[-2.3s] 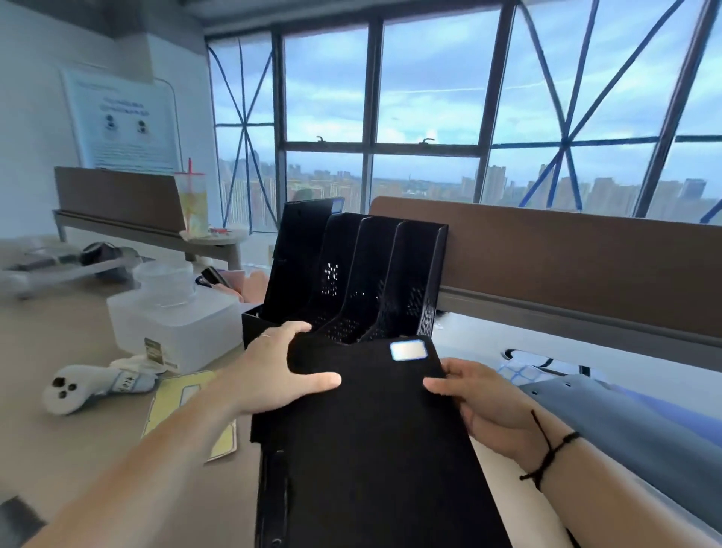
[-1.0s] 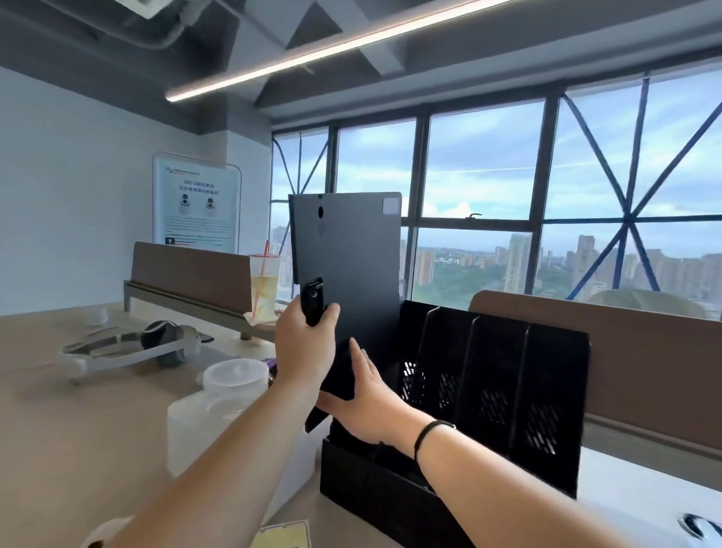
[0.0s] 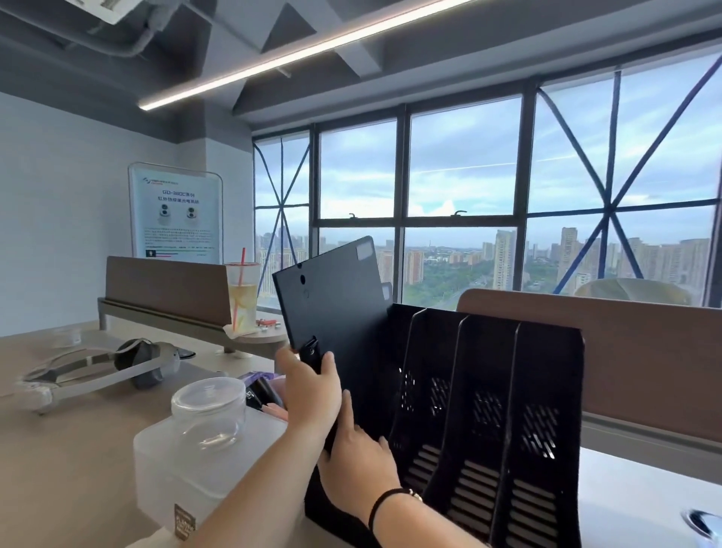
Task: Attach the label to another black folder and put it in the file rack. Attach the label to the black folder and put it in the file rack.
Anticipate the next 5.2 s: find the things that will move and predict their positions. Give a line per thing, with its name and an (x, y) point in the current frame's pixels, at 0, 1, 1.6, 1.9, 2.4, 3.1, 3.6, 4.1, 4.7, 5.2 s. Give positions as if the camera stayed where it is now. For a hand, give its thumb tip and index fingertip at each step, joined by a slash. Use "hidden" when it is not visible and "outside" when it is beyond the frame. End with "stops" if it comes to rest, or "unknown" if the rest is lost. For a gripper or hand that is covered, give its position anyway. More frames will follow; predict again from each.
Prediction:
black clipboard folder with metal clip: (342, 339) (357, 379) (358, 365) stops
left hand: (328, 351)/(298, 348) (335, 410)/(307, 379) outside unknown
right hand: (317, 439)/(350, 385) (340, 478)/(354, 407) outside unknown

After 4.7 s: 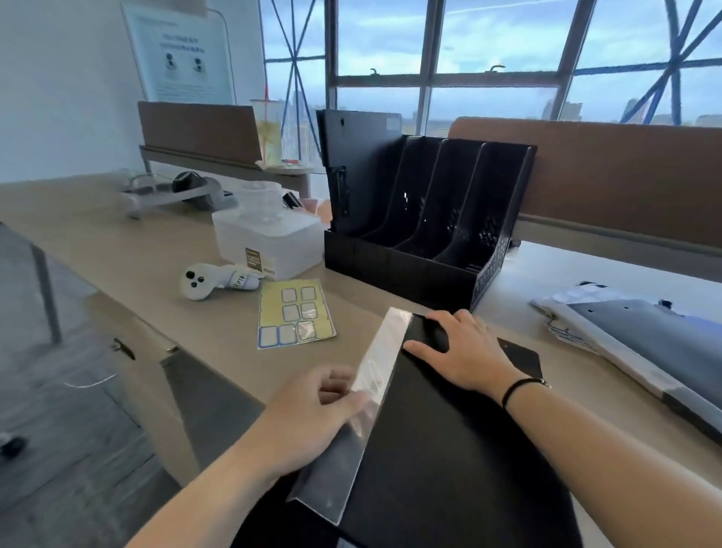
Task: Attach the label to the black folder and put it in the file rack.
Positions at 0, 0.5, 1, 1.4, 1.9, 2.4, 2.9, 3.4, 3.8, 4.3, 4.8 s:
black folder with white spine strip: (434, 452) (441, 416) (421, 396) (421, 396) (421, 396) (421, 396) (421, 396) (434, 430) (454, 423) stops
small blue-bordered white label: (308, 294) (308, 294) (308, 294) (308, 294) (306, 295) (317, 262) (420, 288) (526, 338) (550, 341) (538, 347) (524, 359)
left hand: (368, 389)/(364, 374) (272, 291)/(276, 288) (287, 297)/(285, 280) (288, 297)/(283, 279) (296, 299)/(285, 282) (295, 300)/(292, 286) (367, 295)/(370, 287) (492, 368)/(471, 340) (578, 317)/(530, 346) (537, 340)/(530, 352) (522, 347)/(513, 358)
right hand: (406, 340)/(425, 315) (352, 313)/(363, 299) (309, 285)/(302, 281) (313, 290)/(306, 282) (306, 298)/(304, 293) (322, 259)/(320, 262) (429, 285)/(425, 289) (537, 337)/(539, 347) (553, 348)/(566, 364) (533, 350)/(549, 362) (541, 342)/(549, 347)

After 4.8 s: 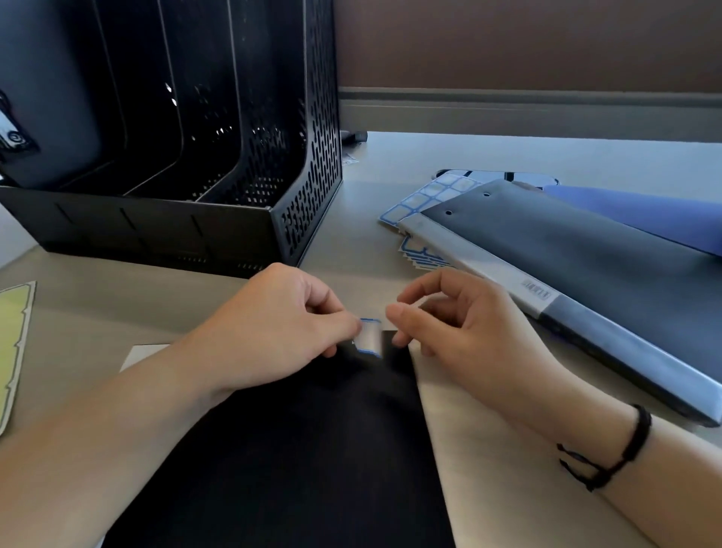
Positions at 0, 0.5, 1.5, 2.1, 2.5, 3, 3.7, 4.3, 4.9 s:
black folder with white spine strip: (293, 452) (293, 452) (293, 452) (283, 454) (285, 442) (285, 443) (293, 441) stops
small blue-bordered white label: (368, 337) (376, 345) (374, 357) (376, 361) (368, 343) (372, 339) stops
left hand: (361, 320)/(349, 345) (364, 324)/(352, 350) (359, 346)/(339, 358) (367, 360)/(351, 337) (361, 314)/(344, 323) (375, 359)/(348, 329) (369, 335)/(348, 344) (371, 358)/(346, 348) (379, 337)/(335, 347)
right hand: (384, 308)/(398, 308) (390, 328)/(401, 296) (381, 345)/(401, 296) (387, 320)/(388, 316) (367, 332)/(392, 344) (376, 314)/(384, 342) (372, 323)/(378, 342) (370, 353)/(374, 342) (371, 358)/(372, 340)

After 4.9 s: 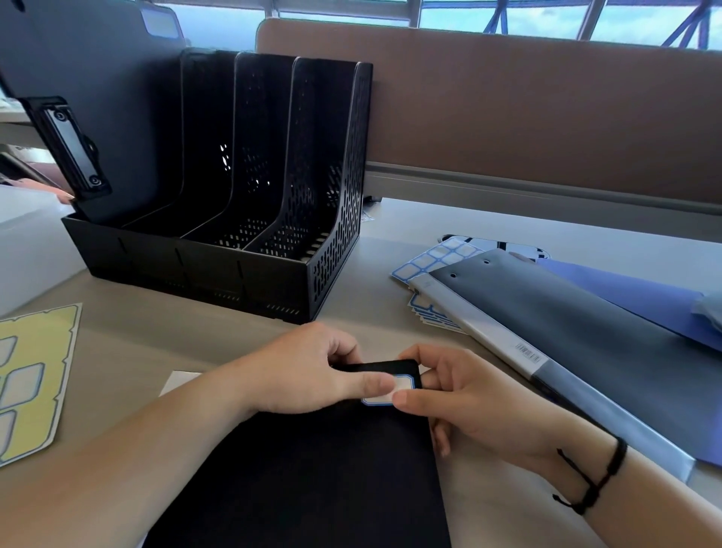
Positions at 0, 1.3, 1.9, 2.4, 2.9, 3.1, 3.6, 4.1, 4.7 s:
black folder with white spine strip: (307, 472) (304, 471) (308, 475) (308, 499) (307, 491) (286, 468) (40, 230) outside (120, 114)
small blue-bordered white label: (388, 390) (388, 393) (385, 387) (388, 334) (416, 274) (401, 231) (145, 50) outside (183, 38)
left hand: (395, 383)/(354, 389) (380, 408)/(363, 393) (387, 369)/(356, 386) (329, 332)/(315, 322) (162, 432)/(202, 420) (111, 450)/(178, 450) outside outside (70, 110)/(49, 96)
right hand: (387, 402)/(386, 386) (386, 406)/(386, 388) (383, 389)/(388, 385) (399, 449)/(372, 408) (424, 397)/(398, 359) (410, 349)/(383, 319) (117, 249)/(188, 180) outside/(6, 54) (84, 199)/(119, 137)

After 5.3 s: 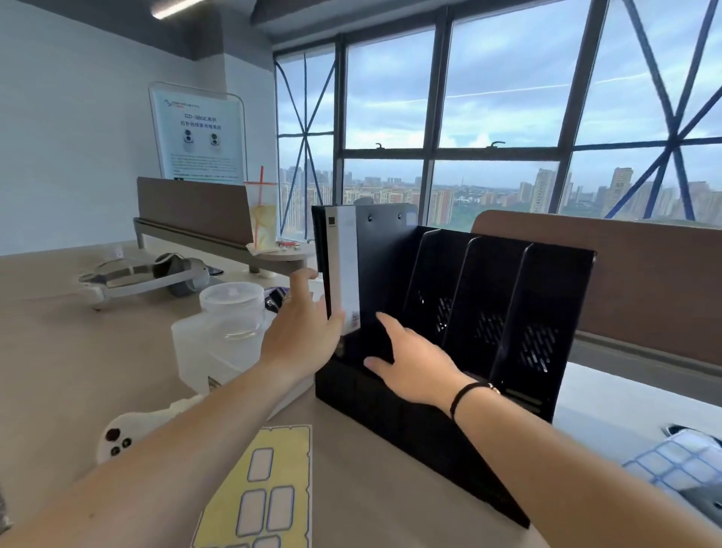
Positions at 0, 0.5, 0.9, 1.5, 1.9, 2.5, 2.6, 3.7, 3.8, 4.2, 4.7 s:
black folder with white spine strip: (705, 505) (705, 505) (705, 505) outside outside outside outside outside outside stops
yellow label backing sheet: (262, 492) (262, 492) (262, 492) (262, 492) (262, 492) (262, 492) (262, 492) (262, 492) (262, 492) (262, 492) (267, 531)
left hand: (341, 310)/(316, 274) (533, 478)/(527, 438) outside outside outside outside/(674, 489) outside/(642, 522) outside outside/(296, 542) (231, 514)/(243, 469) (247, 510)/(246, 466)
right hand: (366, 358)/(380, 307) outside/(559, 443) outside outside outside outside outside outside outside (278, 512)/(272, 479) (242, 489)/(282, 484)

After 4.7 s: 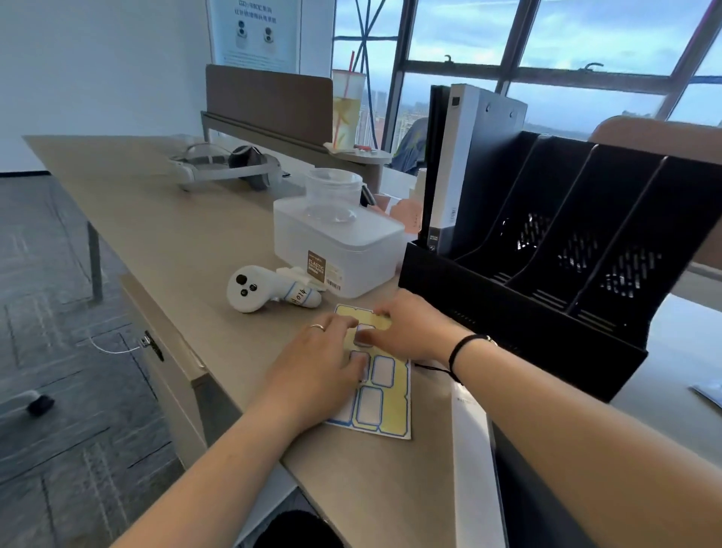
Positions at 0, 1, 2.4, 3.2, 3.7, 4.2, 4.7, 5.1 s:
black folder with white spine strip: (525, 497) (525, 497) (525, 497) (525, 497) (525, 497) (513, 524) (508, 516) (512, 517)
small blue-bordered white label: (361, 357) (361, 357) (365, 361) (436, 331) (636, 432) (659, 445) (643, 457) (648, 457)
yellow label backing sheet: (369, 371) (371, 372) (373, 373) (358, 354) stops
left hand: (364, 347)/(358, 318) (368, 352)/(346, 314) (389, 371)/(357, 335) (398, 377)/(360, 329) (628, 418)/(604, 405) (629, 447)/(617, 424) (603, 445)/(634, 419) (637, 444)/(632, 422)
right hand: (352, 335)/(383, 340) (361, 340)/(377, 325) (359, 357)/(350, 346) (444, 319)/(442, 323) (652, 434)/(664, 437) (670, 441)/(682, 453) (657, 452)/(664, 458) (652, 450)/(658, 455)

